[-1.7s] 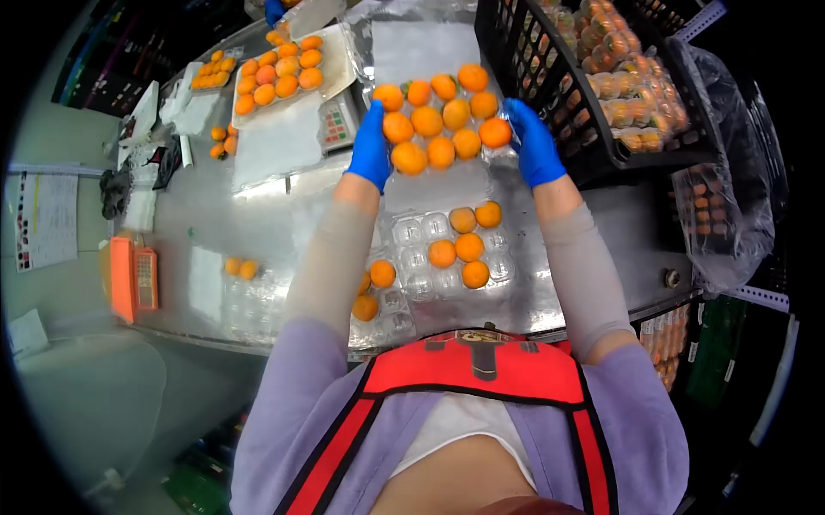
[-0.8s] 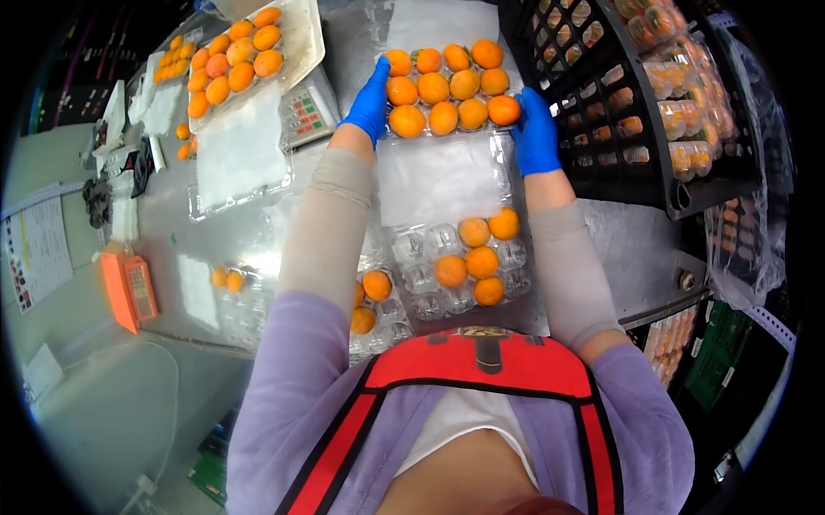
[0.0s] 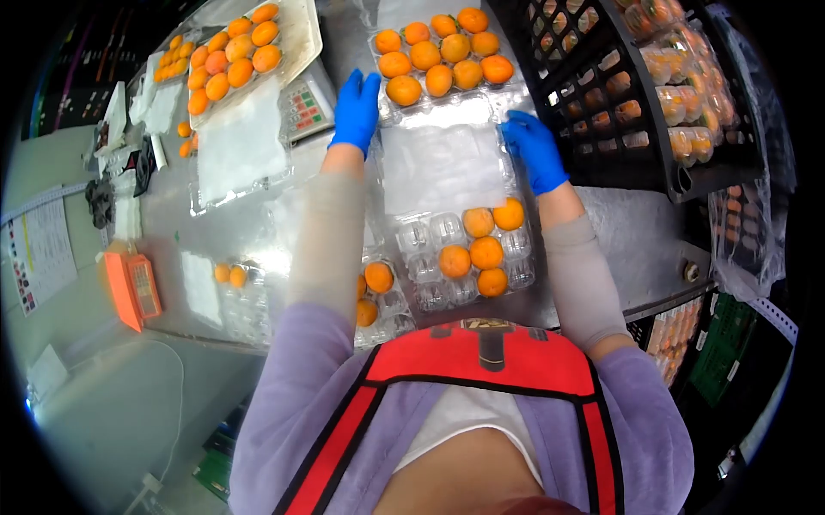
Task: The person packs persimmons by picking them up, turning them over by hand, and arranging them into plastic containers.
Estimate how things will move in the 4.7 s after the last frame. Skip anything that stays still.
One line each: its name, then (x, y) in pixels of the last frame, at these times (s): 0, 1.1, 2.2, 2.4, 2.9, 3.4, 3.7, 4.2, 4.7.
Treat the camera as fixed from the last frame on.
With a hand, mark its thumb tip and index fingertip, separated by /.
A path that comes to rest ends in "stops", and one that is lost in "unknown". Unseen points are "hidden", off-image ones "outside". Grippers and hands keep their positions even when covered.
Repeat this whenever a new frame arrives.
partly filled clear clamshell: (455, 219) (460, 207) (489, 223) stops
orange persimmon: (454, 261) (454, 261) (454, 261) (454, 261) (479, 261) (452, 199) (417, 150) (400, 120) (402, 112)
left hand: (374, 78)/(358, 71) (401, 145)/(377, 105) (437, 234)/(441, 205) (457, 254)/(463, 228) (475, 277)/(490, 244) (460, 227)/(449, 180) (428, 173)/(402, 128) (411, 138)/(384, 100) (414, 129)/(378, 83)
right hand: (506, 127)/(506, 114) (523, 149)/(536, 120) (563, 246)/(568, 226) (558, 244)/(563, 226) (555, 243)/(558, 226) (553, 234)/(561, 213) (515, 160)/(519, 135) (474, 30)/(483, 17) (462, 14)/(469, 6)

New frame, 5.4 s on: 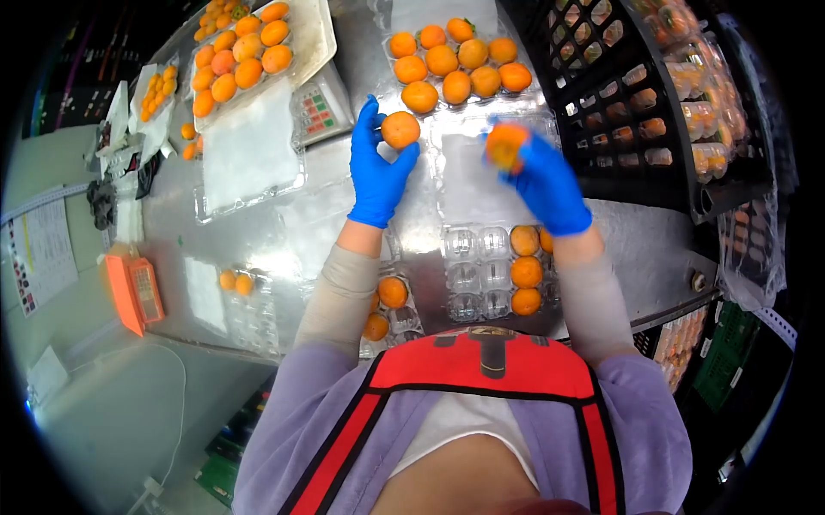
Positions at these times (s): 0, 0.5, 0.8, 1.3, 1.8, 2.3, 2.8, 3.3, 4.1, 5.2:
partly filled clear clamshell: (504, 232) (504, 232) (504, 232) (504, 232) (504, 232) (504, 232) (504, 232) (504, 232) (541, 252) (549, 262)
orange persimmon: (400, 130) (478, 33) (493, 26) stops
orange persimmon: (507, 147) (461, 275) (457, 274) (459, 281) (473, 288) (474, 292) (497, 289) (493, 271) (646, 263) (646, 263)
left hand: (417, 147)/(372, 102) (487, 53)/(467, 12) (502, 25)/(491, 2) (455, 85)/(439, 52) (410, 219)/(398, 185) (465, 290)/(471, 256) (492, 300)/(505, 263) (491, 292)/(503, 252) (505, 313)/(504, 264) (510, 325)/(476, 270)
right hand: (522, 150)/(498, 127) (464, 287)/(452, 262) (461, 288)/(450, 263) (467, 295)/(454, 272) (507, 276)/(513, 240) (570, 274)/(578, 254) (535, 315)/(547, 296) (560, 281)/(579, 256) (590, 273)/(586, 248) (599, 248)/(595, 235)

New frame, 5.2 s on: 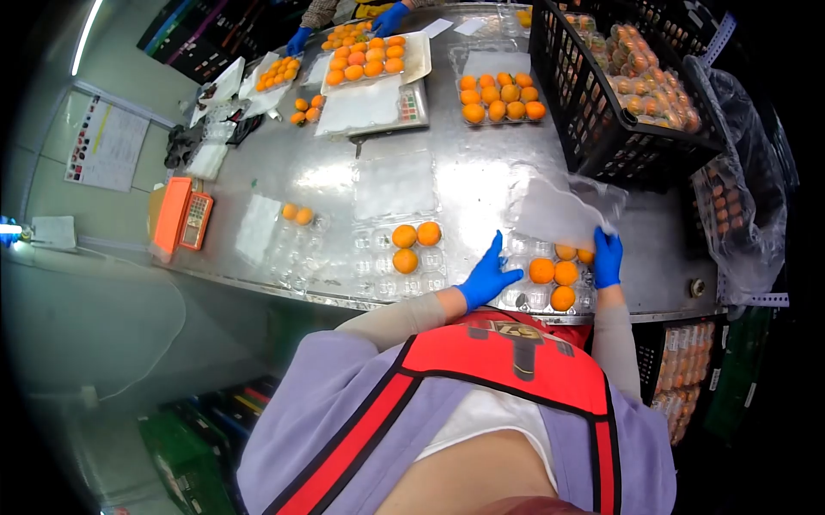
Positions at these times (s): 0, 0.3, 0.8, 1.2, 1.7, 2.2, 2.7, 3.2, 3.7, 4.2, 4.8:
partly filled clear clamshell: (557, 250) (606, 236) (653, 243) stops
lidded clamshell of twelve persimmons: hidden hidden hidden hidden hidden hidden hidden hidden (616, 32) (598, 90) (517, 182)
left hand: (522, 273)/(497, 231) (544, 281)/(537, 237) (538, 272)/(547, 250) (521, 247)/(526, 237) (639, 219)/(681, 223) (615, 148)/(638, 170) (517, 225)/(525, 226) (498, 206)/(505, 208) (484, 203)/(493, 206) (501, 215)/(514, 218) (484, 224)/(495, 228)
right hand: (596, 231)/(594, 225) (647, 240)/(643, 236) (686, 249)/(692, 252) (686, 88)/(683, 84) (637, 57)/(643, 47) (599, 35)/(596, 24) (572, 40)/(571, 36) (582, 59)/(579, 48) (643, 24)/(650, 7) (664, 76)/(663, 48) (531, 212)/(547, 195)

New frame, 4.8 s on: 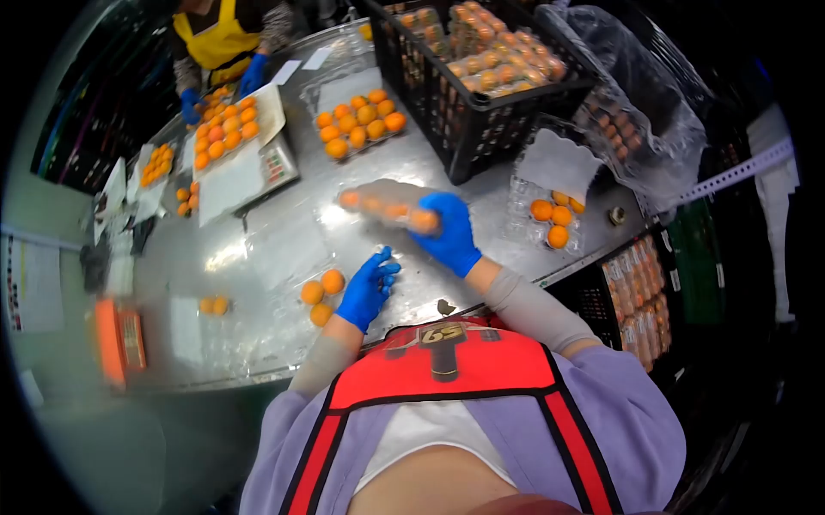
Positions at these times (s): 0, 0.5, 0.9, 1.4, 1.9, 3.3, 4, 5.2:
lidded clamshell of twelve persimmons: (389, 206) (399, 222) (395, 221) (395, 215) (399, 213) (385, 196) (383, 193) (378, 174)
left hand: (377, 254)/(390, 252) (370, 243)/(373, 244) (362, 213)/(351, 199) (452, 271)/(459, 233) (408, 262)/(418, 230) (402, 232)/(399, 200) (408, 218)/(412, 197) (393, 200)/(399, 178)
right hand: (415, 227)/(424, 206) (440, 258)/(445, 229) (439, 265)/(435, 260) (535, 280)/(526, 290) (554, 282)/(554, 275) (415, 228)/(410, 233) (412, 219)/(406, 227) (424, 203)/(421, 205)

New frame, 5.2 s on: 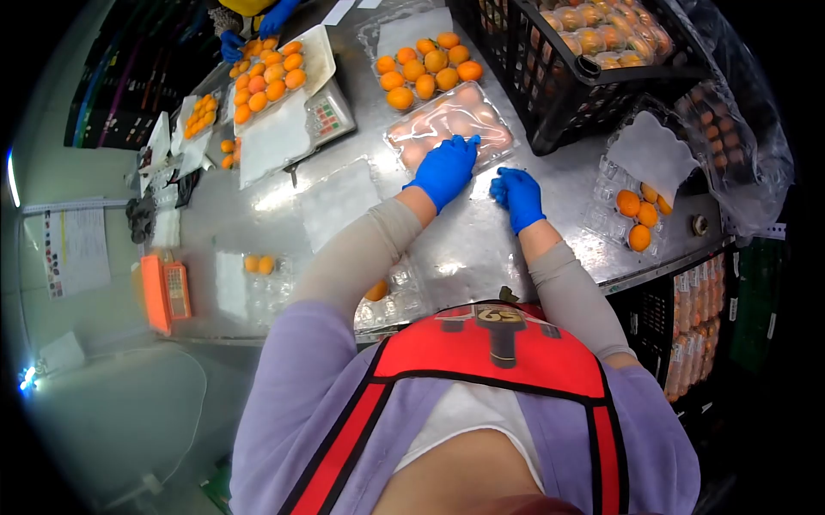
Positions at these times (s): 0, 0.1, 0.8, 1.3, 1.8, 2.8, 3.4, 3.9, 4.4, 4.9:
lidded clamshell of twelve persimmons: (449, 133) (449, 132) (444, 129) (460, 147) (478, 177) stops
orange persimmon: (388, 252) (388, 252) (388, 252) (388, 252) (388, 252) (388, 252) (388, 252) (383, 251) (408, 223) (466, 208)
orange persimmon: (376, 291) (376, 291) (376, 291) (376, 291) (376, 291) (376, 291) (376, 291) (369, 285) (395, 261) (475, 247)
left hand: (464, 165)/(472, 140) (465, 164)/(475, 140) (477, 160)/(486, 135) (401, 77)/(419, 51) (412, 123)/(417, 83) (338, 202)/(334, 182) (367, 302)/(340, 279) (380, 297)/(355, 271) (398, 279)/(381, 244) (419, 272)/(385, 230)
right hand: (499, 171)/(496, 173) (503, 162)/(499, 163) (479, 156)/(472, 162) (493, 188)/(488, 190) (521, 246)/(513, 248) (582, 205)/(579, 195) (404, 267)/(383, 242) (393, 264)/(375, 236) (426, 221)/(399, 229) (487, 207)/(459, 210)

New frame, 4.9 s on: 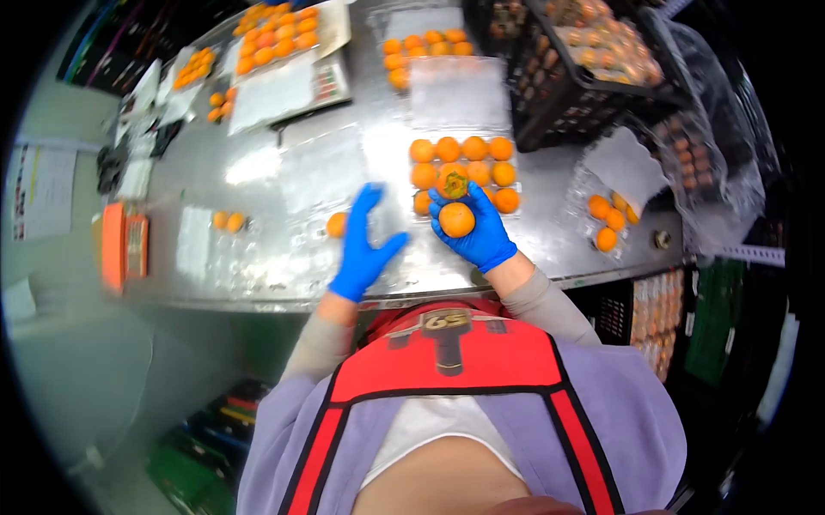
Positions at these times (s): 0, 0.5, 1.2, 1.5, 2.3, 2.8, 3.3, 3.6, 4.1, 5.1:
orange persimmon: (452, 183) (614, 188) (604, 186) stops
orange persimmon: (456, 220) (603, 239) (611, 240) (591, 231) stops
yellow-orange persimmon: (338, 225) (338, 225) (384, 187) (553, 195) (582, 194) stops
orange persimmon: (507, 200) (507, 200) (507, 200) (507, 200) (507, 200) (507, 200) (507, 200) (507, 200) (502, 204) (519, 184)
left hand: (401, 236)/(374, 190) (342, 234)/(328, 211) (389, 202)/(378, 170) (547, 209)/(565, 177) (459, 219)/(469, 200) (413, 159)/(411, 135) (461, 191)/(467, 163) (474, 211)/(487, 180) (503, 218)/(513, 186) (520, 201)/(529, 154)
right hand: (474, 183)/(446, 183) (612, 192)/(623, 185) (589, 218)/(600, 208) (604, 228)/(617, 227) (566, 213)/(575, 200) (518, 197)/(527, 181) (527, 202)/(528, 190) (525, 204)/(526, 190) (518, 211)/(522, 194) (552, 186)/(525, 161)

